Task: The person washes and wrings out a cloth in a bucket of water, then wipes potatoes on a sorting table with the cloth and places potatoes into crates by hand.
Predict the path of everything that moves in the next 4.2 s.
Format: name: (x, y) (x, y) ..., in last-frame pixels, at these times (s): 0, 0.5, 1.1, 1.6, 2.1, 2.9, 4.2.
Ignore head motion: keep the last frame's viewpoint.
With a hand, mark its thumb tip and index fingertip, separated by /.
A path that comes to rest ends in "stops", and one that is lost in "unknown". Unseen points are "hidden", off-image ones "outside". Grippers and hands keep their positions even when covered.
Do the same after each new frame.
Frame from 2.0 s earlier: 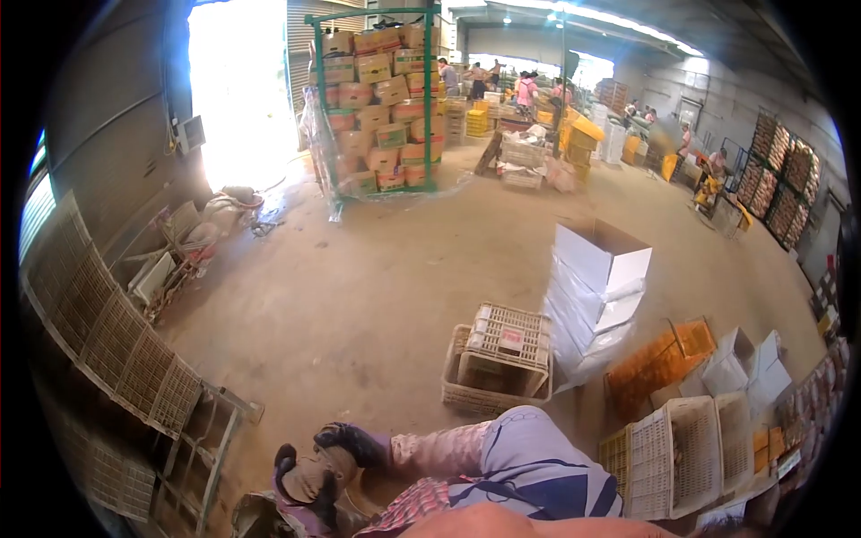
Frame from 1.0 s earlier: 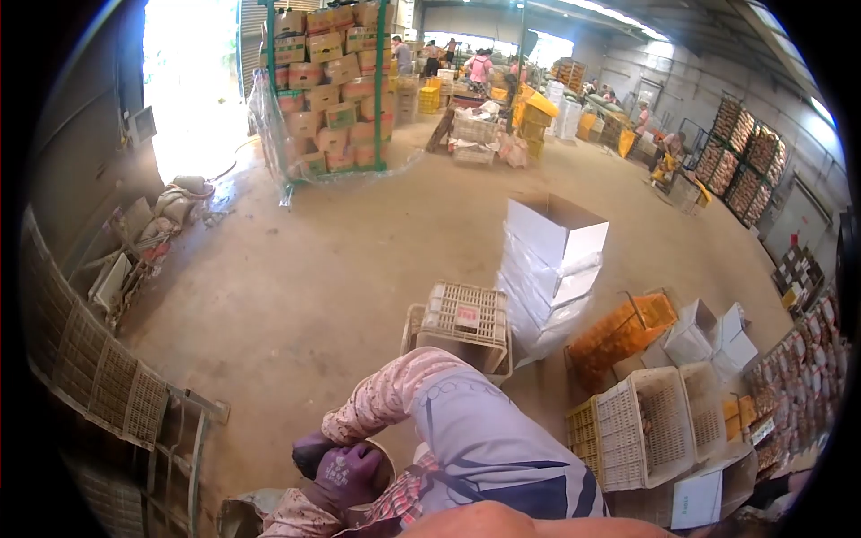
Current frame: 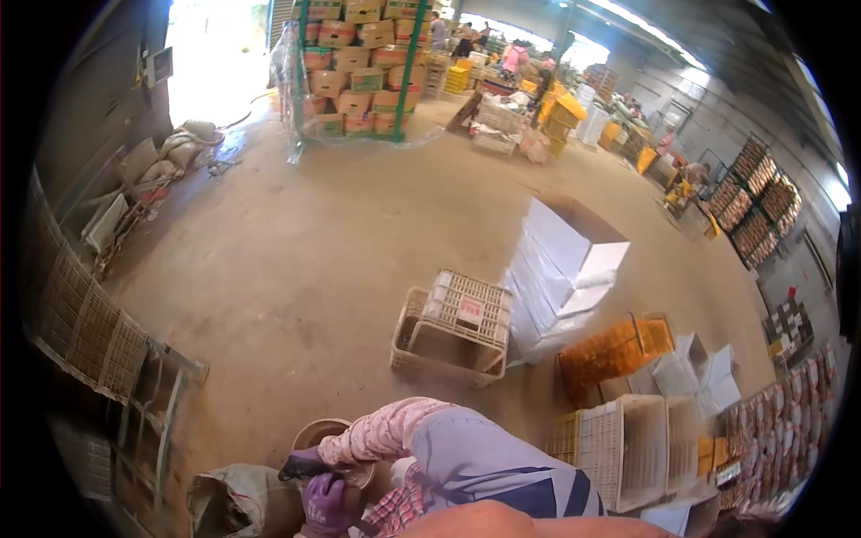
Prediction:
brown cloth: (312, 483) (319, 472) outside hidden hidden hidden outside
left hand: (359, 487)/(350, 476) (297, 486)/(289, 490) unknown
right hand: (296, 484)/(293, 481) (291, 456)/(290, 466) outside unknown

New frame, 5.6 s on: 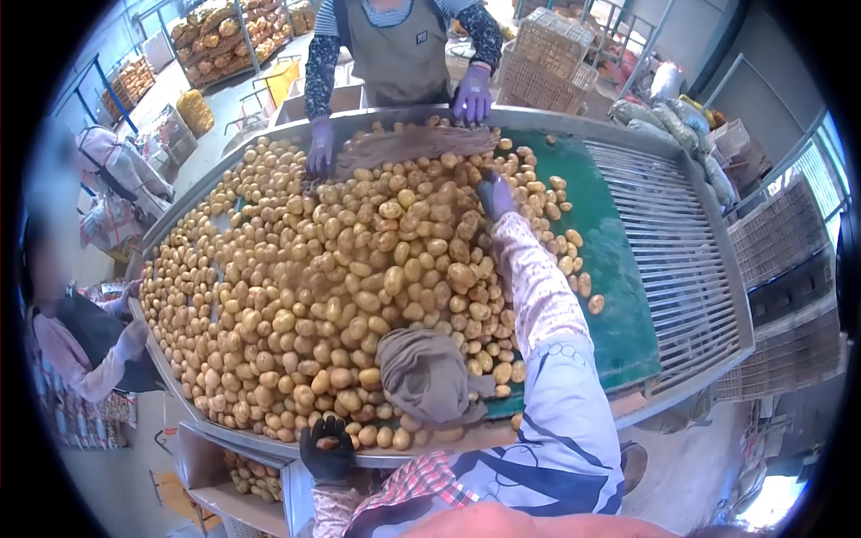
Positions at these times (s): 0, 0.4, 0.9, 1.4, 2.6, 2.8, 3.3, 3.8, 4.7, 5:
brown cloth: (428, 377) (428, 377) (428, 377) (428, 377) (428, 377) (428, 377) (428, 377) (428, 377) (394, 407) (327, 412)
handful of potatoes: (327, 443) (324, 444) (333, 425) (340, 423) (307, 427) (271, 494) outside hidden hidden hidden
left hand: (332, 434)/(324, 421) (301, 434)/(315, 422) (348, 421)/(343, 406) (352, 431)/(329, 417) (284, 432)/(307, 409) (269, 498)/(266, 478) outside (233, 468)/(238, 449) (334, 382)/(364, 376) (276, 409)/(313, 390)
right hand: (480, 178)/(482, 171) (453, 186)/(457, 175) (434, 279)/(423, 273) (482, 226)/(488, 212) (332, 420)/(316, 403) (317, 422)/(308, 400) (295, 447)/(290, 435) (451, 317)/(470, 290) (374, 455)/(370, 447) (373, 410)/(362, 390)

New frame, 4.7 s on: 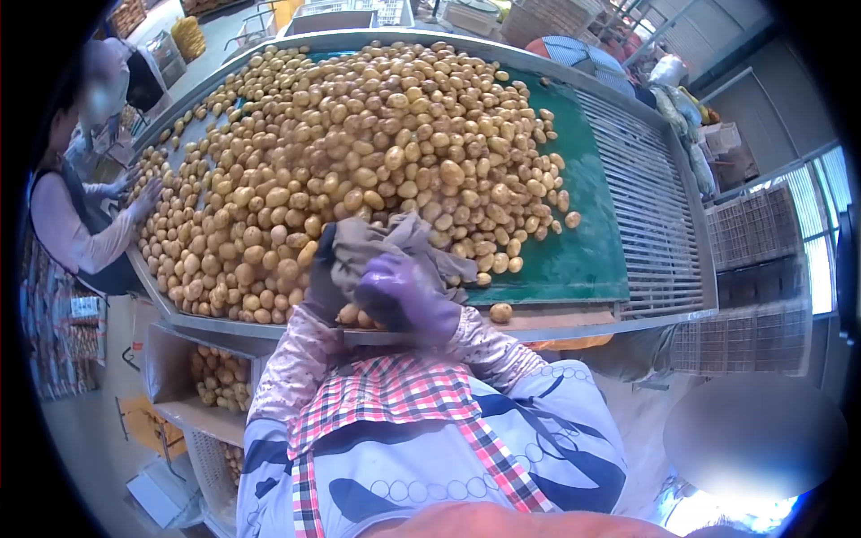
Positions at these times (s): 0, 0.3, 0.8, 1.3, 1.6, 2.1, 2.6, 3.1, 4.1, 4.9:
brown cloth: (390, 252) (326, 244) (365, 257) (314, 221) (330, 248) (332, 259) (303, 265) (295, 231) (276, 239) (255, 153)
left hand: (330, 232)/(361, 227) (274, 237)/(315, 223) (326, 274)/(323, 244) (303, 273)/(289, 241) (301, 278)/(287, 250) (286, 279)/(305, 261) (215, 322)/(203, 303) (210, 250)/(199, 218) (247, 251)/(231, 226) (250, 150)/(240, 137)
right hand: (369, 291)/(367, 280) (374, 241)/(364, 224) (343, 243)/(334, 254) (329, 205)/(317, 187) (366, 218)/(358, 182) (348, 278)/(342, 246) (397, 186)/(390, 184) (380, 79)/(368, 64) (310, 203)/(305, 171) (257, 126)/(265, 112)

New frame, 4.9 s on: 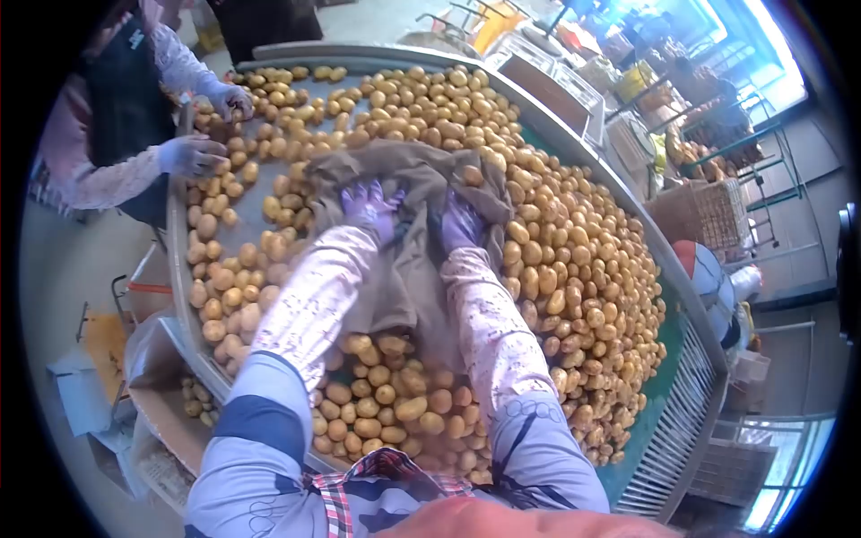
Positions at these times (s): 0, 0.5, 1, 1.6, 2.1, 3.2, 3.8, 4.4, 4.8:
brown cloth: (409, 229) (391, 367) (411, 248) (402, 310) (414, 361) (437, 448) (459, 290) (447, 360) (422, 445)
left hand: (407, 225)/(401, 190) (366, 401)/(374, 369) (402, 217)/(401, 185) (396, 344)/(386, 308) (412, 375)/(414, 336) (413, 467)/(419, 437) (444, 299)/(439, 256) (409, 371)/(423, 344) (391, 481)/(396, 450)
right hand: (436, 201)/(453, 184) (421, 394)/(433, 372) (425, 204)/(442, 191) (428, 329)/(433, 309) (446, 376)/(453, 346) (485, 471)/(507, 456) (477, 299)/(487, 274) (467, 363)/(468, 353) (459, 473)/(465, 459)

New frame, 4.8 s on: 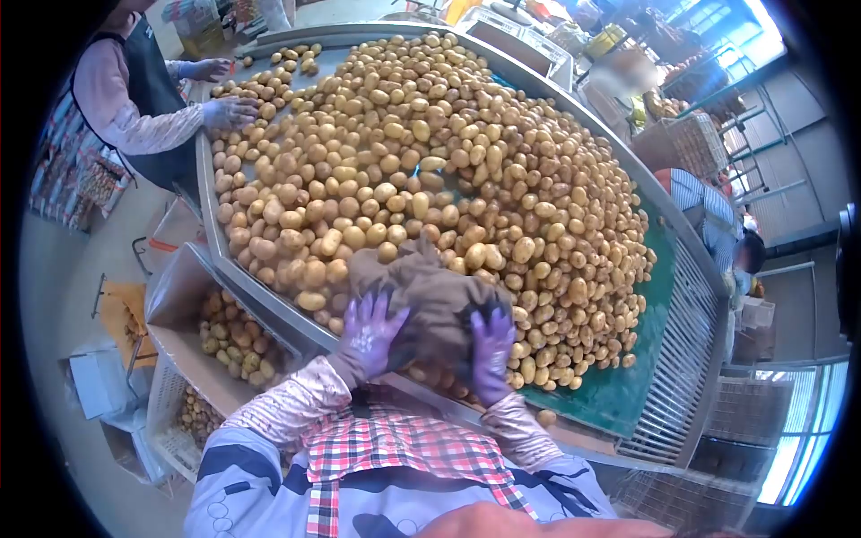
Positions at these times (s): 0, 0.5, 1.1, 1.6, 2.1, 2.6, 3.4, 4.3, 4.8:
brown cloth: (428, 303) (433, 237) (426, 207) (456, 303) (436, 224) (419, 231) (343, 219) (557, 247) (552, 195)
left hand: (401, 347)/(404, 309) (403, 247)/(421, 224) (383, 241)/(403, 216) (409, 354)/(418, 321) (408, 238)/(414, 212) (397, 279)/(408, 247) (315, 231)/(306, 196) (490, 203)/(498, 185) (535, 192)/(530, 152)
right hand: (467, 336)/(470, 316) (450, 276)/(456, 250) (453, 246)/(446, 226) (480, 349)/(493, 316) (452, 234)/(457, 210) (446, 258)/(448, 228) (359, 232)/(346, 214) (644, 243)/(641, 219) (561, 173)/(573, 162)

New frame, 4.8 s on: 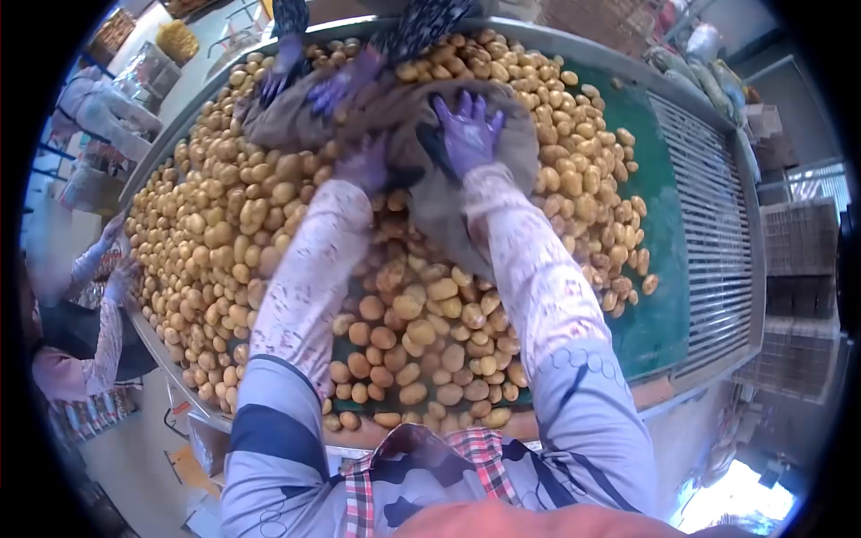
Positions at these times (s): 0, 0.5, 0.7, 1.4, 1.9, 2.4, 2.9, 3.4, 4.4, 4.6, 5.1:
brown cloth: (437, 161) (397, 227) (371, 293) (350, 245) (340, 231) (366, 395) (335, 263) (350, 282) (362, 225) (339, 184) (385, 332)
left hand: (412, 174)/(380, 128) (363, 274)/(345, 246) (337, 343)/(328, 321) (356, 284)/(327, 252) (335, 269)/(321, 244) (341, 420)/(323, 405) (335, 315)/(317, 286) (330, 333)/(326, 306) (352, 275)/(335, 243) (339, 227)/(320, 202) (374, 385)/(371, 364)
right hand: (429, 128)/(439, 100) (377, 240)/(376, 216) (373, 310)/(366, 289) (380, 239)/(368, 213) (365, 224)/(357, 207) (416, 406)/(412, 381) (367, 278)/(351, 260) (373, 306)/(355, 290) (386, 252)/(374, 227) (363, 207)/(350, 182) (423, 357)/(419, 339)

